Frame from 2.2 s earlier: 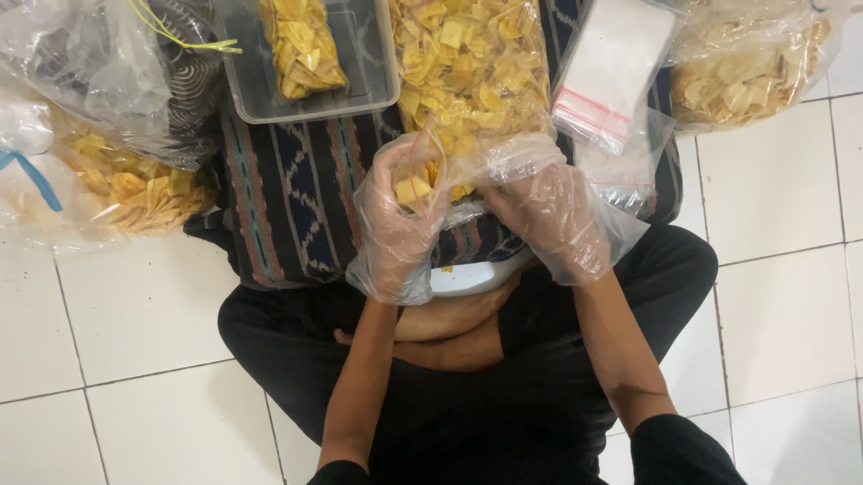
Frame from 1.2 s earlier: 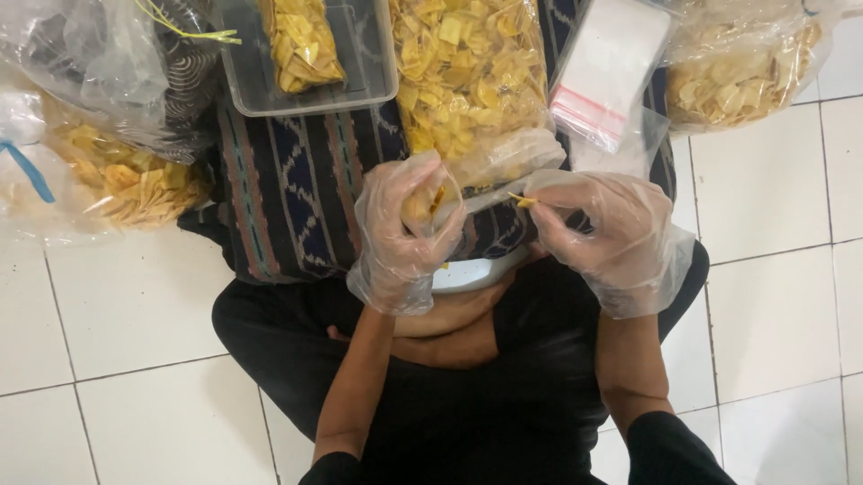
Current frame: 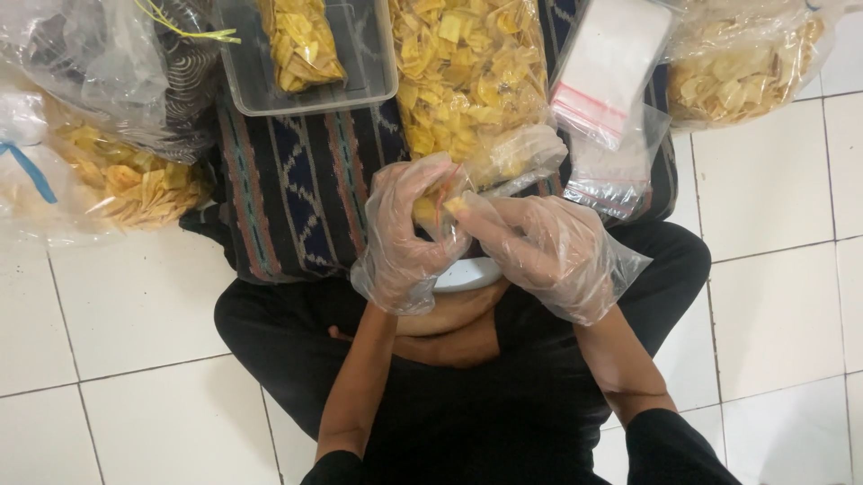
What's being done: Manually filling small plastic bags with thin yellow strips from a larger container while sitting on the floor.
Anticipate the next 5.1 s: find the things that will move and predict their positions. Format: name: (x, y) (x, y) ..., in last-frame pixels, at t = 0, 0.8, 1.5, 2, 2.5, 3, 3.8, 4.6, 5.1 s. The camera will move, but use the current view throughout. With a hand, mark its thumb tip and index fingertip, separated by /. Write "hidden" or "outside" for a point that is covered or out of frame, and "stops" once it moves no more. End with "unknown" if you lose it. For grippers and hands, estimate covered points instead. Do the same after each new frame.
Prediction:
small clear zip bag of yellow chips: (434, 205) (431, 217) (433, 189) (424, 179) (402, 184) (411, 175) (419, 177) (421, 185) (426, 188)
left hand: (475, 213)/(440, 162) (469, 215)/(445, 166) (468, 210)/(433, 142) (446, 198)/(424, 133) (406, 201)/(390, 120) (438, 193)/(401, 118) (453, 187)/(429, 134) (459, 206)/(418, 134) (461, 220)/(419, 139)
right hand: (470, 213)/(460, 204) (445, 216)/(441, 217) (494, 180)/(496, 181) (474, 198)/(484, 194) (455, 181)/(489, 167) (445, 177)/(471, 192) (464, 176)/(474, 194) (468, 176)/(484, 194) (495, 215)/(503, 221)

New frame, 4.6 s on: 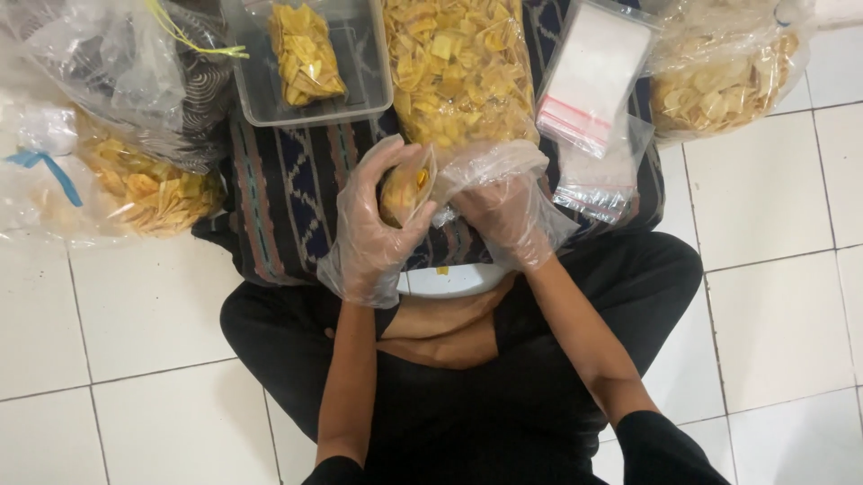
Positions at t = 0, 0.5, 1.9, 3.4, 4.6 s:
small clear zip bag of yellow chips: (406, 186) (412, 190) (414, 199) (418, 200) (398, 176)
yellow chip: hidden (468, 210) (449, 197) hidden hidden
left hand: (442, 205)/(403, 140) (445, 218)/(404, 145) (450, 206)/(413, 149) (449, 209)/(418, 146) (429, 183)/(393, 144)
right hand: (462, 187)/(478, 204) (475, 213)/(482, 219) (465, 188)/(455, 203) (452, 205)/(448, 198) (460, 178)/(468, 159)

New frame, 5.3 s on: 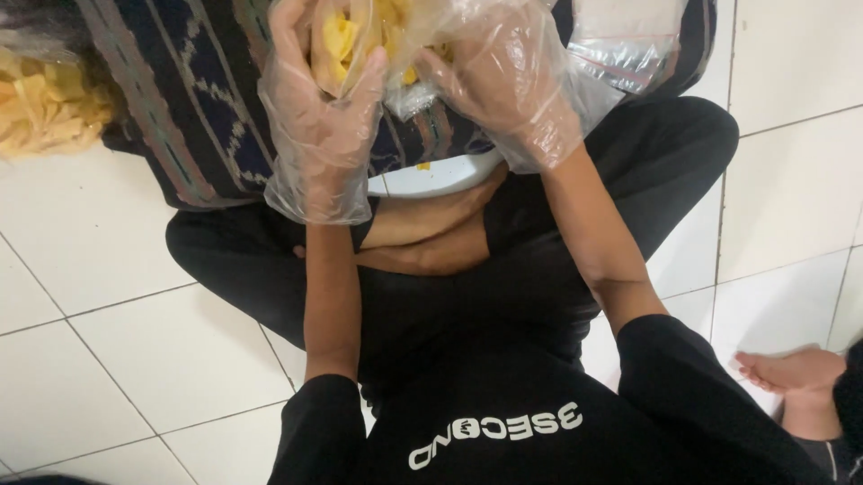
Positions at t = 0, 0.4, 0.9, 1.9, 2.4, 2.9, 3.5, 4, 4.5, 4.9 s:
small clear zip bag of yellow chips: (345, 43) (339, 28) (332, 48) (324, 37) (341, 49) (352, 57) (366, 71) (374, 85) (372, 98) (368, 100)
yellow chip: hidden hidden hidden hidden hidden (477, 53) (482, 19) (452, 18) (438, 53) (414, 64)
left hand: (380, 50)/outside (377, 31)/outside (369, 61)/outside (368, 42)/outside (390, 82)/outside (409, 131)/outside (420, 138)/(367, 15) (445, 158)/(374, 16) (440, 168)/(384, 42) (439, 167)/(393, 41)
right hand: (421, 50)/(442, 24) (409, 64)/(416, 20) (391, 49)/outside (436, 30)/(447, 12) (437, 49)/(466, 75) (489, 27)/(525, 75) (480, 42)/(502, 28) (455, 45)/(476, 36) (437, 69)/(461, 56) (414, 81)/(427, 69)

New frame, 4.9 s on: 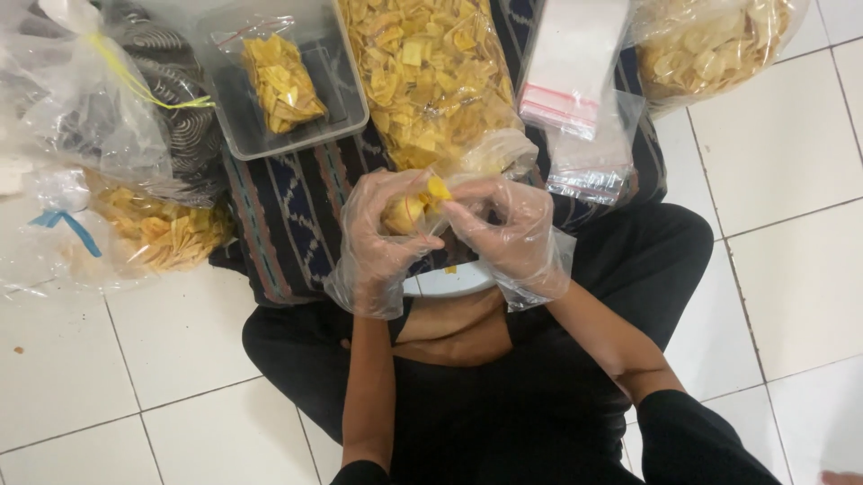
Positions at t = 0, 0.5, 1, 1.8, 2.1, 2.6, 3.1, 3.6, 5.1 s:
left hand: (458, 251)/(425, 177) (452, 240)/(414, 173) (465, 244)/(424, 167) (459, 224)/(431, 171) (451, 225)/(424, 160) (452, 223)/(420, 157) (455, 220)/(418, 158) (453, 220)/(421, 159) (437, 213)/(424, 155)
right hand: (439, 198)/(447, 191) (441, 203)/(444, 197) (447, 212)/(439, 208) (423, 216)/(444, 221) (434, 204)/(455, 216) (415, 204)/(449, 222) (413, 204)/(430, 210) (415, 210)/(437, 212) (429, 205)/(447, 215)

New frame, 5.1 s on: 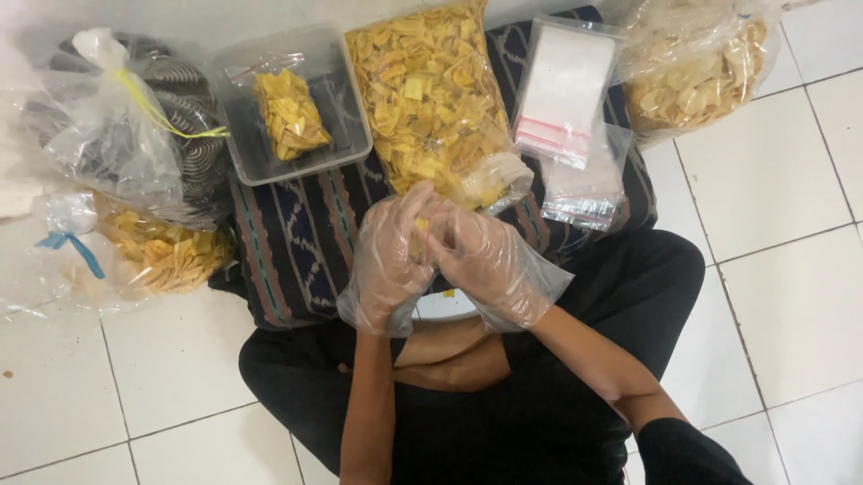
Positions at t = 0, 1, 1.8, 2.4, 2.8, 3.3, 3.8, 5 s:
small clear zip bag of yellow chips: (421, 237) (410, 237) (403, 226) (409, 231) (421, 229) (392, 217) (384, 216) (371, 211)
left hand: (437, 239)/(426, 183) (433, 226)/(420, 211) (439, 243)/(418, 197) (445, 238)/(426, 202) (459, 244)/(428, 196) (431, 221)/(395, 184) (419, 217)/(390, 198) (400, 205)/(369, 191)
right hand: (429, 231)/(447, 241) (413, 239)/(440, 237) (400, 244)/(414, 231) (446, 237)/(438, 237) (468, 221)/(453, 226) (493, 211)/(509, 210) (486, 202)/(502, 207) (445, 211)/(456, 229)

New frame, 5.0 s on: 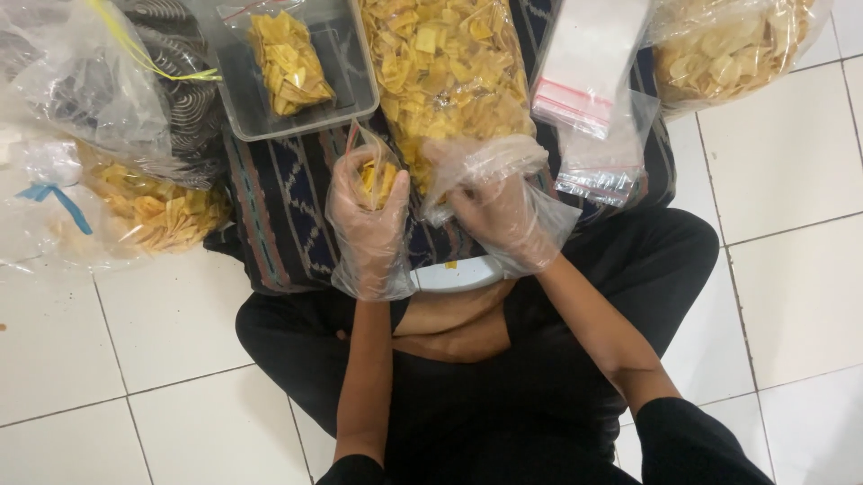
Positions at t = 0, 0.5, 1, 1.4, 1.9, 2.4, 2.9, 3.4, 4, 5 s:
right hand: (453, 178)/(463, 198) (439, 202)/(453, 211) (448, 208)/(464, 212) (468, 180)/(477, 182) (475, 176)/(502, 184) (449, 179)/(479, 186) (461, 171)/(494, 180) (488, 169)/(524, 187) (506, 148)/(530, 180) (477, 171)/(507, 186)

